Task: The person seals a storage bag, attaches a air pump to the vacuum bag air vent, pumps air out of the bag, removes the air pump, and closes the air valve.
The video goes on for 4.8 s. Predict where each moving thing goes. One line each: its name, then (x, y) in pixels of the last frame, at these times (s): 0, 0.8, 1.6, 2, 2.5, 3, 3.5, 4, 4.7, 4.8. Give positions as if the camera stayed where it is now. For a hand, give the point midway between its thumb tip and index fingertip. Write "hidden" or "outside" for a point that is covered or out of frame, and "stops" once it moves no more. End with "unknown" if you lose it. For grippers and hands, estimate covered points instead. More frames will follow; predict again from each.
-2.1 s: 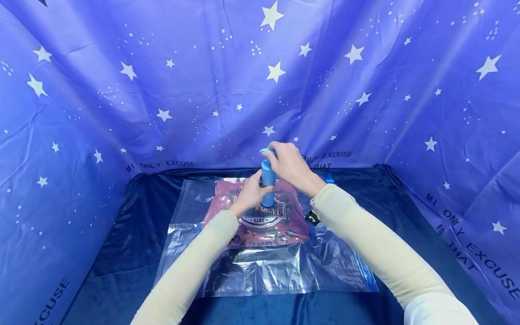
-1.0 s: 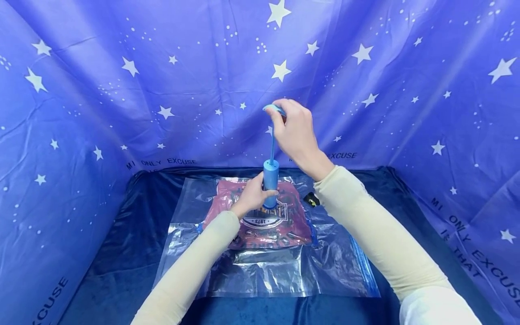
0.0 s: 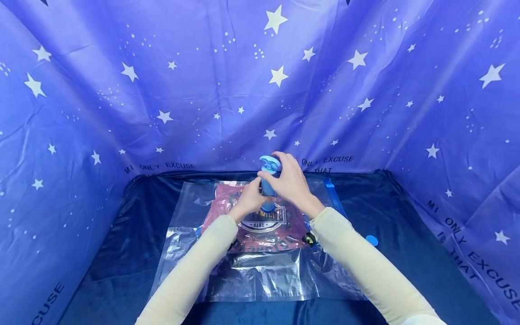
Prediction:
left hand: (279, 189) (276, 199) stops
right hand: (272, 163) (272, 171) stops

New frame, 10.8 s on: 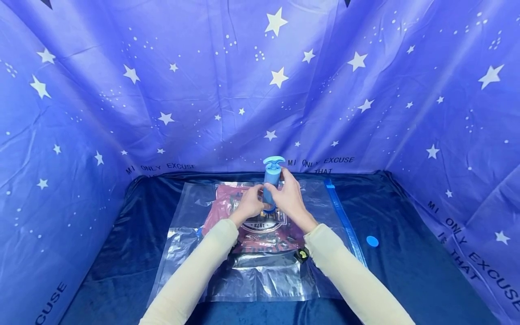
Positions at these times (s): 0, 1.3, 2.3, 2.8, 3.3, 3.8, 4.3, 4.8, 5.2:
light blue hand air pump: (271, 186) (278, 186) (291, 189) (299, 190) (310, 191) (323, 192) (339, 191) (360, 193) (372, 195)
left hand: (276, 199) (198, 205) (181, 228) stops
right hand: (277, 176) (284, 177) (298, 180) (308, 180) (319, 181) (334, 182) (351, 182) (373, 185) (386, 186)

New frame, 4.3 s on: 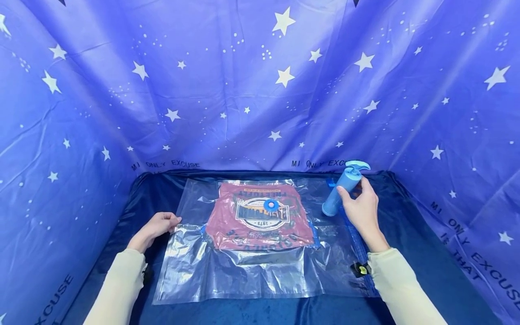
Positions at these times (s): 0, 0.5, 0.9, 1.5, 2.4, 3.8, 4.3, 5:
light blue hand air pump: (342, 190) (364, 193) (375, 194) (383, 197) stops
small round blue valve cap: (375, 240) (375, 240) (375, 240) (375, 240) (375, 240) (373, 239) (365, 231) (340, 216)
right hand: (354, 181) (377, 184) (389, 186) (398, 189) (393, 192) (378, 240) (370, 232) (344, 216)

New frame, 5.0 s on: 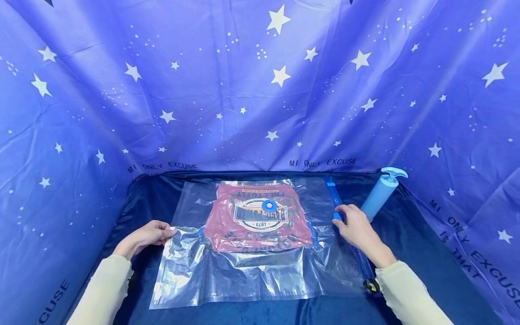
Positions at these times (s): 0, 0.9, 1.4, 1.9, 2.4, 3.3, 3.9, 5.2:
small round blue valve cap: (338, 217) (320, 213) (311, 211) (304, 208) (297, 207) (282, 201) (270, 204) (268, 209)
right hand: (342, 216) (324, 214) (316, 211) (309, 208) (302, 206) (286, 201) (275, 205) (277, 209)

